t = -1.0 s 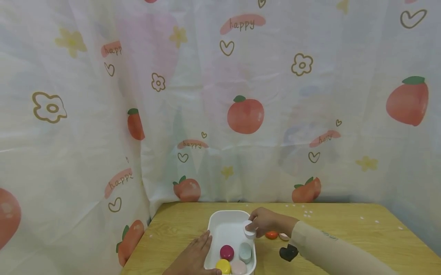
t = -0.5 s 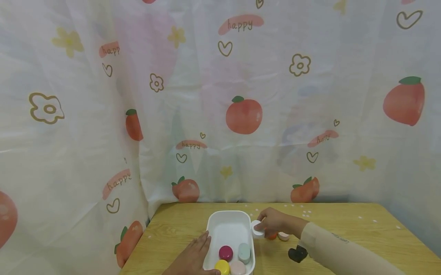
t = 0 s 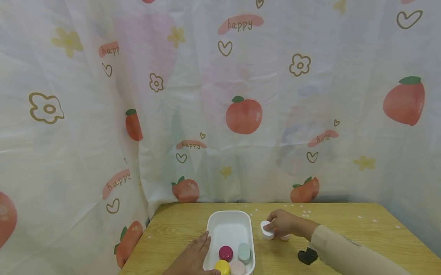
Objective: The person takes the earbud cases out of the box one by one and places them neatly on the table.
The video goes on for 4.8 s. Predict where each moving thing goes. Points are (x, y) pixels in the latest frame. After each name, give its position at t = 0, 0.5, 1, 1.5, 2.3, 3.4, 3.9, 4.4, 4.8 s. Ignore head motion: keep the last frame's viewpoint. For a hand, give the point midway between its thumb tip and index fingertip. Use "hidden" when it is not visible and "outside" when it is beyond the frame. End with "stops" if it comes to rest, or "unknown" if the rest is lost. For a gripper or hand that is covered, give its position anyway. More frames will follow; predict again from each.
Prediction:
white oval earbud case: (267, 229) (277, 226) (285, 225) (292, 225) (296, 230) hidden (294, 231) stops
right hand: (273, 227) (282, 224) (290, 223) (296, 223) (301, 226) unknown

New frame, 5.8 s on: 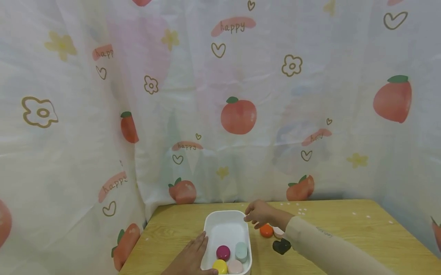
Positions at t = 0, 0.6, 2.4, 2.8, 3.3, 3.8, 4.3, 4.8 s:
mint green oval earbud case: (241, 252) (241, 252) (240, 255) (239, 256) (236, 256) (233, 257) (231, 255) (230, 251)
right hand: (253, 217) (240, 225) (239, 244) (238, 247) (236, 247) (234, 249) (233, 246) (232, 242)

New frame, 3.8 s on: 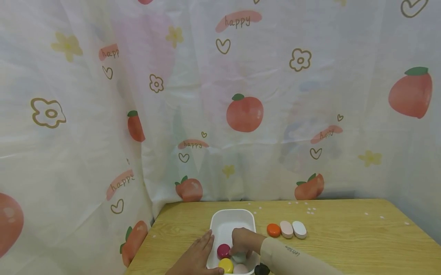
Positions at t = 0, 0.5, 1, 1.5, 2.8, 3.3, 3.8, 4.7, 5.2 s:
mint green oval earbud case: (239, 257) (237, 255) (236, 251) (240, 243) (264, 233) (273, 231) (283, 230) (300, 226) (306, 224)
right hand: (240, 248) (239, 246) (238, 242) (242, 236) (266, 226) (274, 224) (284, 223) (301, 217) (307, 217)

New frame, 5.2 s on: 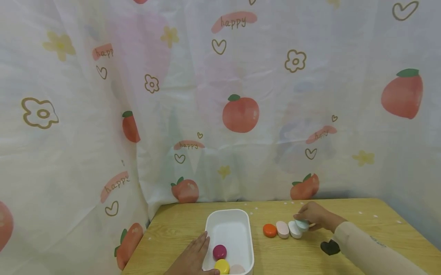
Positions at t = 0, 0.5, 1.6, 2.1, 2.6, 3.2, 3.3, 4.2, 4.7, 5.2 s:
mint green oval earbud case: (302, 224) (306, 225) (309, 230) stops
right hand: (303, 216) (306, 216) (311, 222) (312, 224) (311, 224) (309, 222) (310, 222) (290, 214) (273, 214) (260, 216)

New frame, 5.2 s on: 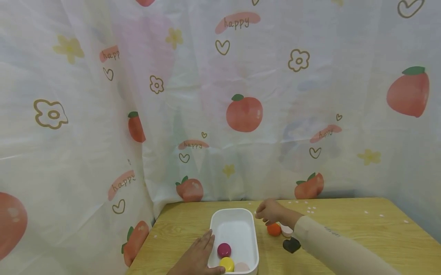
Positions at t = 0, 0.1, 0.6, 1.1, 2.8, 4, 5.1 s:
right hand: (264, 215) (261, 216) (251, 221) (244, 224) (234, 245) (231, 246) (232, 240)

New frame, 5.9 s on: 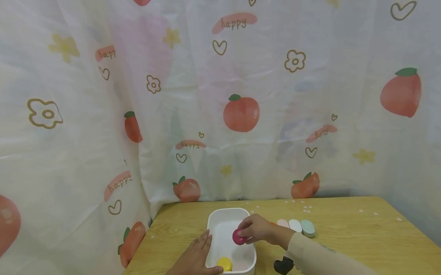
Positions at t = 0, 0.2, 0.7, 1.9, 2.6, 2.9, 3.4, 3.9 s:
magenta round earbud case: (239, 237) (242, 236) (253, 233) (274, 243) (275, 246) stops
right hand: (246, 232) (248, 231) (259, 228) (280, 238) (281, 241) stops

